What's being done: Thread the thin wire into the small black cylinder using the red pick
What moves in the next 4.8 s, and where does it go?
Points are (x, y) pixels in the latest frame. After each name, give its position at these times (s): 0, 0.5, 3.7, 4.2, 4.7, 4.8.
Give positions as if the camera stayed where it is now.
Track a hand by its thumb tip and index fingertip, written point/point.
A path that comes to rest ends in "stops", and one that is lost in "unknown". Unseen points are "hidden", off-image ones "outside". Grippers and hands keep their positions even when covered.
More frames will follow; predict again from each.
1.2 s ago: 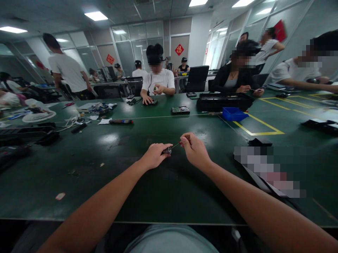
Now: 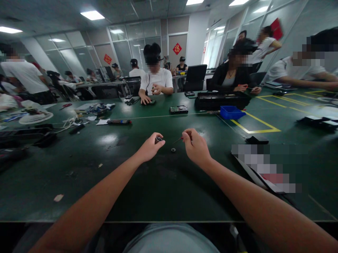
small black cylinder: (158, 140) (172, 148) hidden hidden (25, 164) (40, 157)
left hand: (164, 141)/(163, 138) (175, 152)/(174, 149) unknown

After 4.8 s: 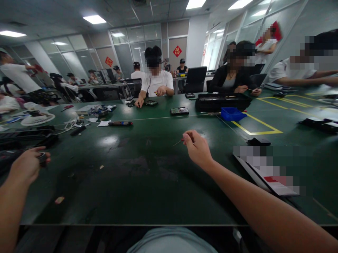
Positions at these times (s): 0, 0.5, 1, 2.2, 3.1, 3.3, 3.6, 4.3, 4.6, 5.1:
small black cylinder: (42, 159) (134, 143) hidden (163, 148) stops
left hand: (47, 153)/(49, 151) (135, 142)/(141, 136) (170, 157)/(175, 150) (167, 151)/(169, 143) (168, 152)/(170, 144) (168, 152)/(170, 143) (168, 151)/(169, 142) (169, 154)/(171, 145) (169, 153)/(171, 143) (169, 154)/(171, 148)
right hand: (185, 135)/(183, 138) (185, 135)/(183, 138) (183, 136)/(182, 139) (182, 137)/(181, 139) (182, 139)/(179, 143) (183, 138)/(180, 138) (186, 134)/(181, 138) (186, 133)/(183, 138) (187, 134)/(184, 137) (181, 136)/(181, 144)

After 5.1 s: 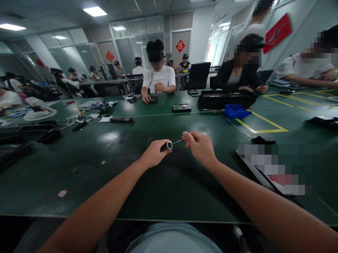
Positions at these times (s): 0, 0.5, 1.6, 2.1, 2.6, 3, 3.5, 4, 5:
right hand: (184, 132)/(183, 141) (186, 132)/(181, 136) (191, 128)/(179, 139) (184, 133)/(180, 136) (188, 131)/(184, 135) (186, 132)/(184, 135) (186, 132)/(183, 136) (187, 130)/(185, 134) (185, 132)/(185, 137)

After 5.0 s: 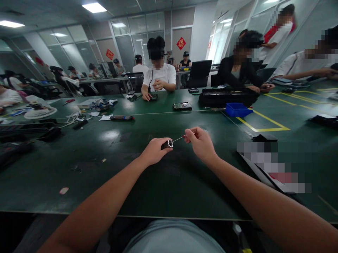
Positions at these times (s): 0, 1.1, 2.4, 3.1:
small black cylinder: (167, 144) (166, 143) (167, 146) (164, 135)
left hand: (172, 149)/(172, 140) (171, 148)/(172, 141) (172, 151)/(174, 144) (172, 136)/(169, 137)

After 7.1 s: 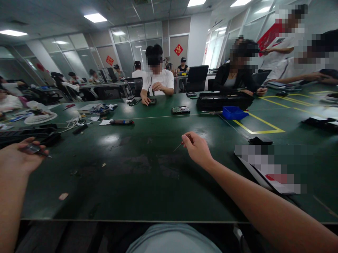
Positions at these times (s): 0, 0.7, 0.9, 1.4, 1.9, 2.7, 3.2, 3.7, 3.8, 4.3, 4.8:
small black cylinder: (33, 149) (143, 137) (164, 144) (165, 150) (165, 146) stops
left hand: (38, 143)/(41, 140) (141, 136)/(145, 129) (166, 145)/(170, 138) (167, 153)/(172, 147) (167, 150)/(170, 142) stops

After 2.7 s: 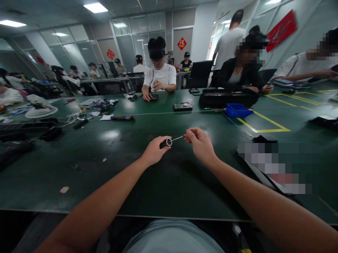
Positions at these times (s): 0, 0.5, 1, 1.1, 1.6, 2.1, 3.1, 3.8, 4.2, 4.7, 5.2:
right hand: (187, 131)/(185, 133) (182, 133)/(187, 141) (181, 136)/(184, 138) (181, 137)/(183, 137) (184, 133)/(181, 138) (185, 134)/(180, 138) (191, 127)/(188, 132) (185, 131)/(184, 138) (185, 134)/(183, 135) stops

